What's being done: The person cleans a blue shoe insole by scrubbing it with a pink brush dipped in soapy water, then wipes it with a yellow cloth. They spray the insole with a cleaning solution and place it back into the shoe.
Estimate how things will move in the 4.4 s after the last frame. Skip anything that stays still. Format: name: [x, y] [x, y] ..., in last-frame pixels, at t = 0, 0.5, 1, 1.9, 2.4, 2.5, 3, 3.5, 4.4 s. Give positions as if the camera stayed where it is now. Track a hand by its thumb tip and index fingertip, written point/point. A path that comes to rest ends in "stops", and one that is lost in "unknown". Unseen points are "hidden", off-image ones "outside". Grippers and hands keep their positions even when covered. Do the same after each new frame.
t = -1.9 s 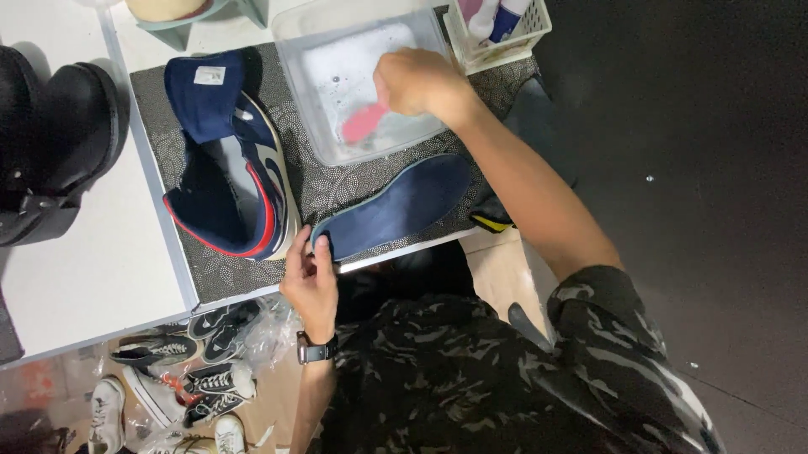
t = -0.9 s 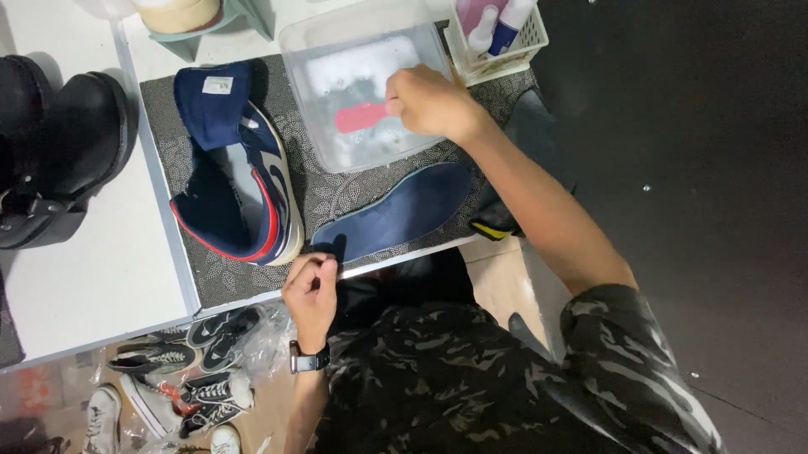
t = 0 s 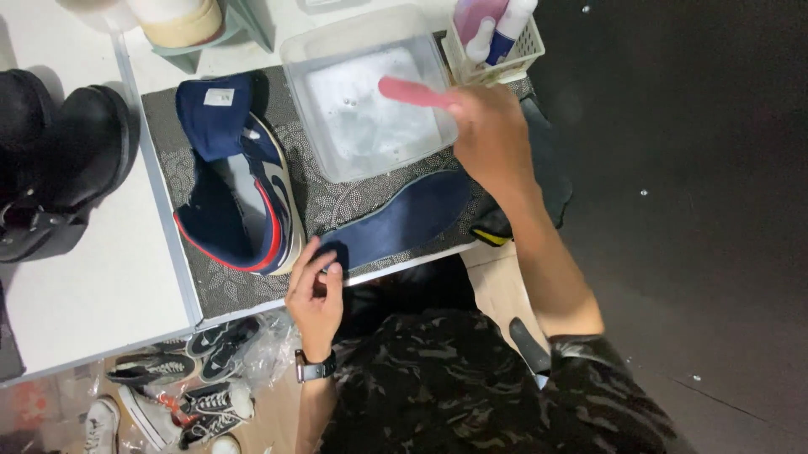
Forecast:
pink scrub brush: [427, 97] [427, 112] [431, 126] [406, 223] [414, 213] [430, 202] [433, 198] [413, 212] [377, 262]
left hand: [334, 267]/[335, 256] [327, 257]/[318, 241] [325, 256]/[325, 246] [338, 253]/[329, 244] [345, 265]/[338, 249] [354, 278]/[334, 254] [348, 293]/[344, 273] [335, 281]/[317, 277] [334, 283]/[316, 287]
right hand: [472, 108]/[445, 111] [452, 128]/[443, 122] [454, 144]/[450, 151] [410, 241]/[407, 214] [414, 237]/[419, 231] [431, 225]/[439, 227] [441, 216]/[437, 188] [424, 237]/[412, 199] [383, 282]/[373, 249]

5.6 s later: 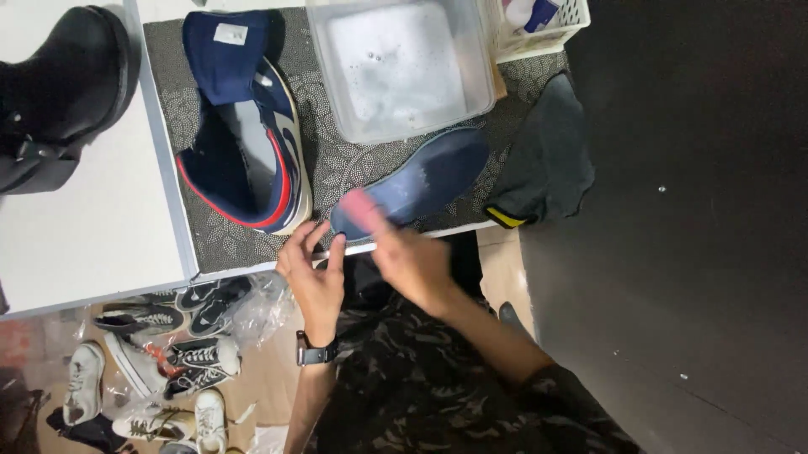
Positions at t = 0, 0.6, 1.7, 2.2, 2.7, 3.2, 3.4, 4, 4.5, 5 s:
pink scrub brush: [371, 219] [378, 214] [366, 214] [385, 186] [400, 185] [378, 224] [403, 221] [417, 199] [386, 189] [387, 196]
left hand: [343, 237]/[313, 225] [339, 242]/[311, 231] [349, 235]/[310, 221] [350, 234]/[308, 221] [350, 233]/[310, 220] [343, 241]/[308, 209] [339, 247]/[312, 208] [342, 241]/[304, 208] [358, 237]/[303, 214] [358, 236]/[319, 207]
right hand: [380, 245]/[368, 213] [387, 248]/[385, 204] [383, 208]/[376, 206] [408, 194]/[394, 187] [424, 185]/[415, 183] [402, 224]/[394, 222] [427, 221]/[418, 220] [442, 201]/[432, 201] [412, 196]/[397, 195] [411, 207]/[400, 204]

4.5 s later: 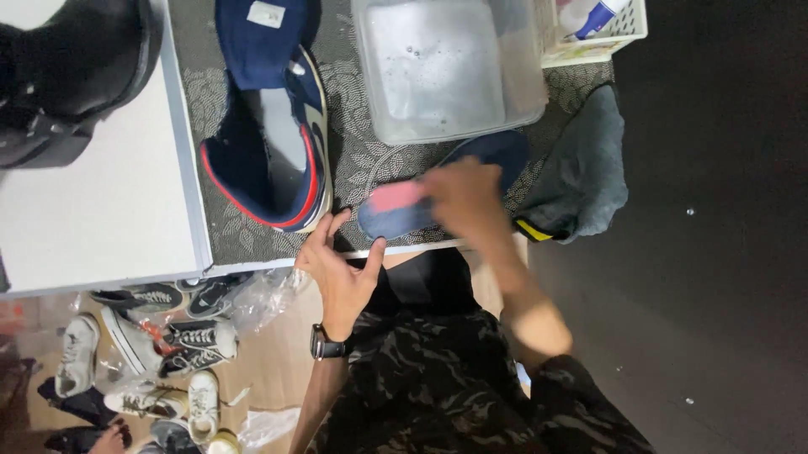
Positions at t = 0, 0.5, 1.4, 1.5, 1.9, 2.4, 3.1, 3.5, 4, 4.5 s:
pink scrub brush: [414, 192] [414, 198] [495, 155] [452, 181] [476, 170] [514, 156] [484, 160] [472, 173] [448, 208] [449, 210]
blue shoe insole: [432, 192] [439, 182] [435, 201] [430, 206] [431, 207] [421, 215] [407, 220] stops
left hand: [384, 241]/[331, 214] [384, 240]/[347, 207] [373, 247]/[366, 263] [368, 244]/[363, 264] [376, 243]/[370, 268] [373, 239]/[370, 255] [348, 247]/[347, 269] [356, 248]/[355, 261] [353, 246]/[355, 251] [356, 246]/[354, 252]
right hand: [441, 201]/[425, 198] [437, 211]/[427, 208] [519, 161]/[503, 164] [478, 189]/[462, 190] [499, 177]/[481, 178] [526, 147]/[529, 171] [501, 155]/[497, 162] [493, 185]/[488, 183] [462, 241]/[458, 219] [447, 226]/[454, 189]

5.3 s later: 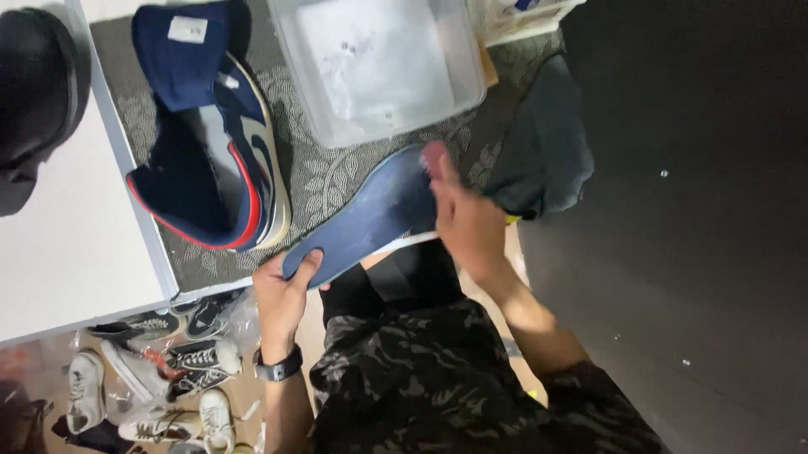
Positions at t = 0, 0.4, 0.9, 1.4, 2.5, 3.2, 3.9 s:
pink scrub brush: [441, 173] [414, 225] [431, 193] [416, 216] [408, 213] [390, 245] [418, 185]
right hand: [435, 191]/[441, 159] [410, 242]/[408, 212] [425, 208]/[431, 175] [409, 245]/[424, 204] [400, 254]/[422, 198] [385, 279]/[402, 229] [414, 230]/[432, 165]

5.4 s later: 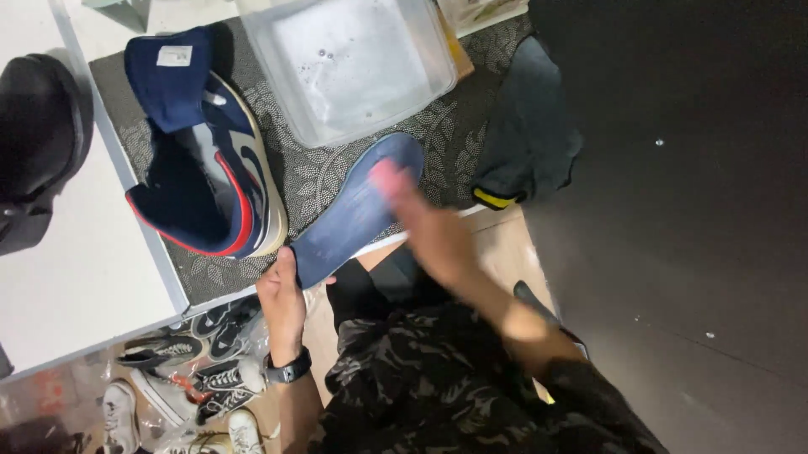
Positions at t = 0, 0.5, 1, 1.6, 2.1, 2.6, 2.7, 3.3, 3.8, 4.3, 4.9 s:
pink scrub brush: [399, 192] [461, 142] [432, 64] [492, 85] [453, 113] stops
blue shoe insole: [356, 216] [359, 214] [368, 218] [391, 231] [384, 217] [385, 217] [391, 212] [391, 204] [383, 210] [384, 201] [383, 202]
yellow and grey cloth: [529, 130] [529, 130] [529, 130] [529, 130] [529, 130] [529, 132] [529, 130] [537, 128] [678, 218] [377, 196] [374, 197]
left hand: [288, 244]/[316, 273] [291, 252]/[312, 276] [322, 242]/[335, 261] [348, 225]/[362, 247] [323, 212]/[332, 239] [319, 224]/[322, 207] [331, 218]/[333, 198] [374, 218]/[364, 204] [329, 239]/[330, 225] [285, 247]/[291, 232] [289, 244]/[282, 228]
right hand: [399, 213]/[388, 180] [466, 157]/[474, 131] [439, 62]/[460, 80] [502, 110]/[504, 96] [530, 116]/[542, 97] [567, 122]/[575, 118] [593, 123]/[592, 122] [571, 77]/[595, 88] [759, 261]/[752, 240] [309, 254]/[297, 233] [313, 250]/[300, 224]

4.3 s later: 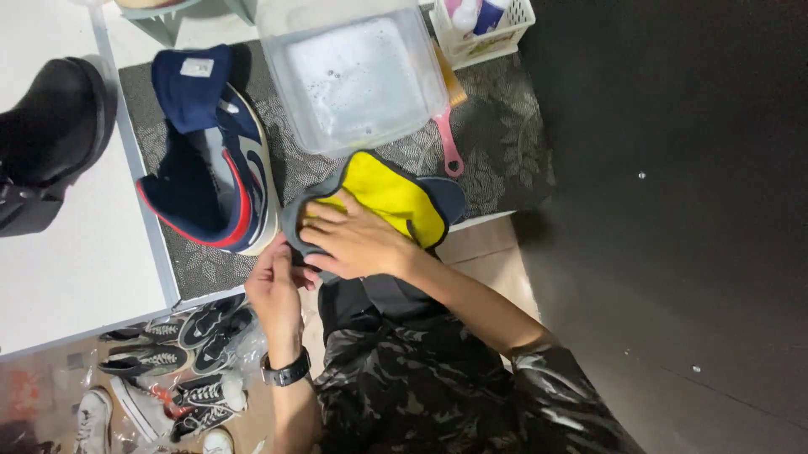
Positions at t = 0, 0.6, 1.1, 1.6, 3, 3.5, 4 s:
yellow and grey cloth: [372, 208] [370, 211] [372, 209] [410, 207] [378, 209] [340, 211] [348, 212]
right hand: [303, 256]/[293, 236] [307, 255]/[298, 230] [326, 247]/[312, 219] [402, 233]/[387, 204] [337, 247]/[340, 222] [310, 254]/[302, 235] [336, 261]/[327, 251]

